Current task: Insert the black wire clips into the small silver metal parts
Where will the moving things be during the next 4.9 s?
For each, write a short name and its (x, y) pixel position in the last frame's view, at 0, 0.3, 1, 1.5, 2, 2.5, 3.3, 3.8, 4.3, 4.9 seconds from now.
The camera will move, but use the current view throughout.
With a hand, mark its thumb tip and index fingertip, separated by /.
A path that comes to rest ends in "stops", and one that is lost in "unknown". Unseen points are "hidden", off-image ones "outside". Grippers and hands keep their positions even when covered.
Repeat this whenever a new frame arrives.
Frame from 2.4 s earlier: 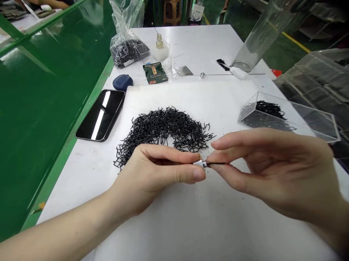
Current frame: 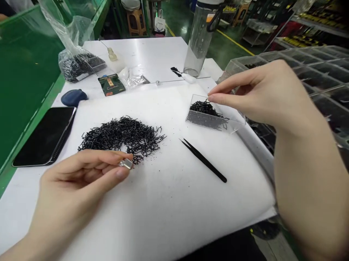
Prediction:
small silver metal part: (127, 164) (121, 159) (151, 202) (156, 201) (159, 200) stops
black tweezers: (204, 161) (204, 161) (231, 162) (205, 133) (208, 148) (208, 147) (205, 138) (205, 135) stops
left hand: (126, 173)/(112, 164) (126, 157)/(115, 160) (156, 203)/(154, 206) (153, 206)/(164, 209) (155, 202)/(161, 199) (157, 201)/(161, 200) (156, 201)/(161, 202) (157, 201)/(162, 202) (157, 200)/(162, 203) (158, 199)/(165, 201)
right hand: (212, 96)/(210, 95) (196, 138)/(200, 132) (193, 145)/(191, 144) (192, 171)/(192, 168) (200, 184)/(192, 180) (200, 186)/(193, 184) (191, 170)/(187, 168) (190, 167)/(187, 165) stops

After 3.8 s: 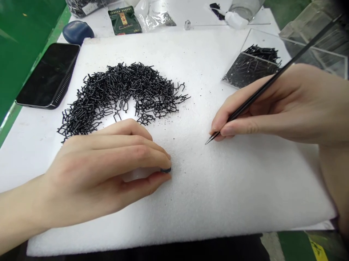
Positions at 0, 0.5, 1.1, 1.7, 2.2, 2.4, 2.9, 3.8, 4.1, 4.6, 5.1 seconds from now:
black tweezers: (272, 82) (270, 83) (266, 84) (263, 82) (265, 82) (264, 83) (268, 83) (267, 82) (269, 81) (265, 83) (278, 68)
left hand: (164, 169)/(170, 172) (163, 169)/(170, 173) (165, 167)/(174, 171) (161, 167)/(169, 174) (162, 167)/(169, 174) (162, 167)/(169, 174) (162, 168)/(174, 175) (163, 167)/(175, 175) (162, 166)/(174, 174) (189, 176)/(191, 169) (162, 169)/(171, 173)
right hand: (219, 136)/(214, 133) (217, 136)/(213, 134) (216, 135)/(212, 133) (216, 135)/(213, 132) (215, 133)/(214, 132) (214, 134)/(213, 132) (218, 139)/(213, 133) (216, 139)/(213, 133) (218, 138)/(214, 133) (217, 136)/(213, 133) (222, 127)/(220, 124)

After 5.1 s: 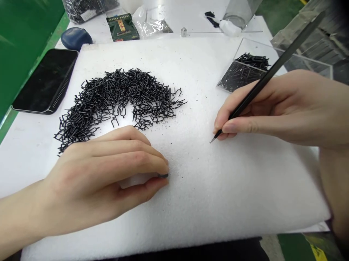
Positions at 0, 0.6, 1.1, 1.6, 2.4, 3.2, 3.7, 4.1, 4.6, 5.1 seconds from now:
small silver metal part: (164, 175) (164, 176) (163, 176) (163, 176) (162, 166) (159, 166) hidden hidden hidden (165, 169)
black tweezers: (268, 77) (265, 78) (265, 82) (261, 88) (226, 109) (208, 136) (210, 133) (210, 128) (211, 127) (210, 124)
left hand: (160, 174)/(169, 178) (159, 173)/(170, 178) (160, 171)/(168, 178) (159, 172)/(169, 179) (158, 167)/(151, 166) (158, 164)/(153, 165) (159, 167)/(163, 180) (158, 169)/(160, 184) (162, 167)/(163, 174) (163, 170)/(163, 177)
right hand: (218, 132)/(216, 129) (217, 129)/(216, 126) (209, 131)/(208, 129) (205, 130)/(206, 127) (187, 153)/(184, 147) (185, 162)/(175, 161) (185, 164)/(173, 161) (180, 158)/(171, 158) stops

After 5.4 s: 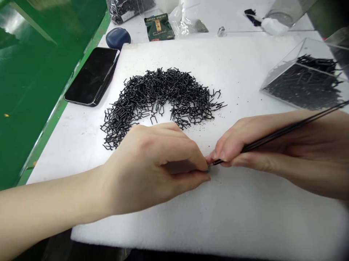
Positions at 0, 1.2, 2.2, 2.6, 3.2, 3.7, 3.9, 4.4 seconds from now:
small silver metal part: (208, 169) (206, 168) (205, 168) (200, 161) (196, 162) (202, 164) (204, 160) (201, 159)
black tweezers: (281, 133) (278, 129) (263, 139) (295, 89) (303, 106) (291, 115) (288, 114) (280, 116)
left hand: (206, 171)/(205, 178) (199, 168)/(197, 178) (203, 168)/(200, 179) (196, 160)/(209, 159) (190, 163)/(208, 160) (197, 156)/(204, 165) (198, 155)/(205, 160) (198, 154)/(202, 161)
right hand: (225, 165)/(223, 164) (226, 164)/(224, 161) (231, 165)/(228, 165) (241, 114)/(242, 107) (227, 124)/(225, 119) (224, 132)/(222, 125) stops

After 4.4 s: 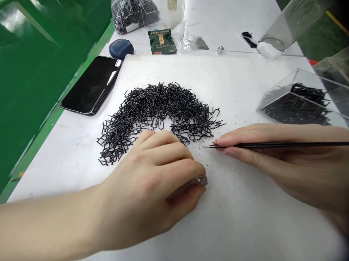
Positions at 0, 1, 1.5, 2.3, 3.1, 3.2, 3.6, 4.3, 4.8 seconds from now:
black tweezers: (279, 145) (275, 142) (280, 154) (277, 154) (278, 153) (280, 154) (276, 155) (279, 157) (277, 158)
left hand: (197, 175)/(201, 181) (197, 176)/(199, 184) (199, 178)/(197, 183) (202, 178)/(196, 181) (200, 178)/(198, 179) (201, 180)/(197, 181) (204, 180)/(199, 179) (202, 179)/(200, 181) (202, 182)/(197, 183)
right hand: (222, 151)/(221, 145) (224, 148)/(225, 141) (224, 174)/(222, 177) (225, 179)/(222, 178) (227, 180)/(226, 182) (226, 179)/(223, 182) (226, 179)/(223, 179) (228, 180)/(222, 179) (230, 181)/(225, 181)

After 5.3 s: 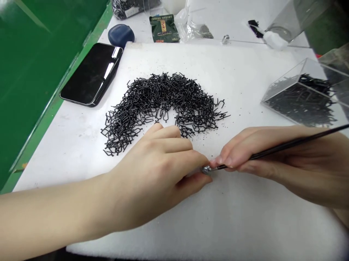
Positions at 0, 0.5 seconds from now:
black tweezers: (282, 147) (300, 141)
right hand: (231, 169)/(226, 168) (250, 156)/(251, 151)

